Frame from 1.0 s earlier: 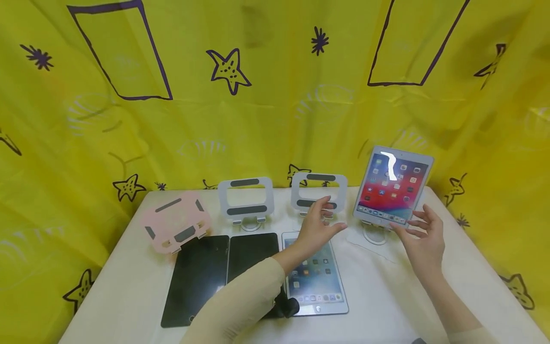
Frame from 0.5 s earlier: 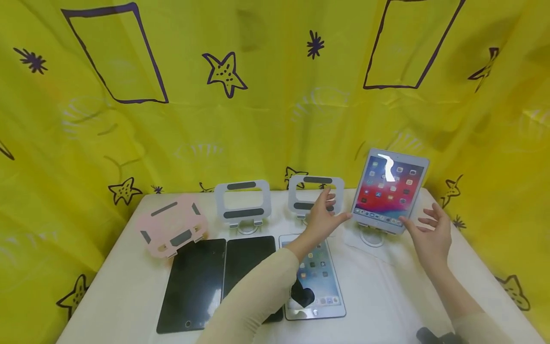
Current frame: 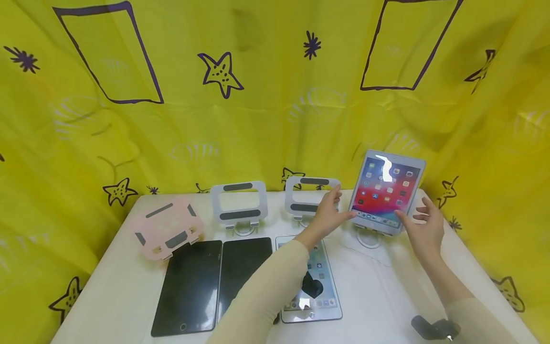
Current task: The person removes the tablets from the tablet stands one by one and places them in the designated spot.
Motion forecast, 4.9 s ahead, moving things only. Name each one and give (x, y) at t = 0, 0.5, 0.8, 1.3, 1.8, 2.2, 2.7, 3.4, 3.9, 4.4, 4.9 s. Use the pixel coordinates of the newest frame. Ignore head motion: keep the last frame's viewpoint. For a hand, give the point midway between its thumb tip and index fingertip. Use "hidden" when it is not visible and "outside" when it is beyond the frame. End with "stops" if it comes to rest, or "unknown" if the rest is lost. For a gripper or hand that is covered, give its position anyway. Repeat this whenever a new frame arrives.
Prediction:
white tablet with red and blue screen: (387, 192) (388, 192) (387, 193) (390, 194) (391, 197) (389, 196) (383, 200) (372, 218) (367, 232) (360, 246) (356, 259)
left hand: (354, 198) (372, 197) (372, 196) (367, 199) (364, 195) (363, 192) (359, 197) (351, 215) (347, 228) (341, 243) (336, 255)
right hand: (417, 204) (410, 198) (409, 197) (415, 204) (412, 209) (411, 207) (411, 209) (402, 226) (397, 237) (389, 249) (383, 262)

